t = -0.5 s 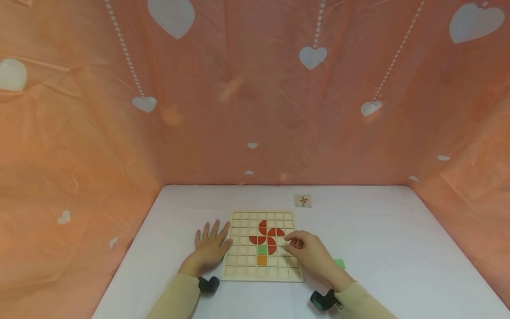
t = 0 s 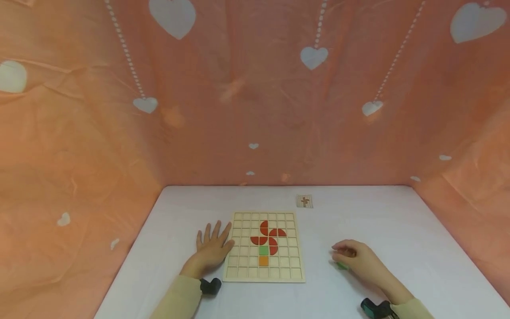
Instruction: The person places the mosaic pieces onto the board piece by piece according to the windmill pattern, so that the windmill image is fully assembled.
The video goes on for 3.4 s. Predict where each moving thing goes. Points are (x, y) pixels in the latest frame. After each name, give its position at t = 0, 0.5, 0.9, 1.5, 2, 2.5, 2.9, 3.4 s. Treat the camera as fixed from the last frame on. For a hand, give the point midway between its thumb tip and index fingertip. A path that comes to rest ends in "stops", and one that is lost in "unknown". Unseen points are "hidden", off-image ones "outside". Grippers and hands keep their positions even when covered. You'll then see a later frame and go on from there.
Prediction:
green square tile: (342, 266) (342, 266) (341, 264) (341, 264) (329, 259) (292, 261) (275, 263) (264, 270)
right hand: (329, 253) (338, 260) (338, 262) (338, 265) (327, 259) (291, 260) (272, 263) (262, 270)

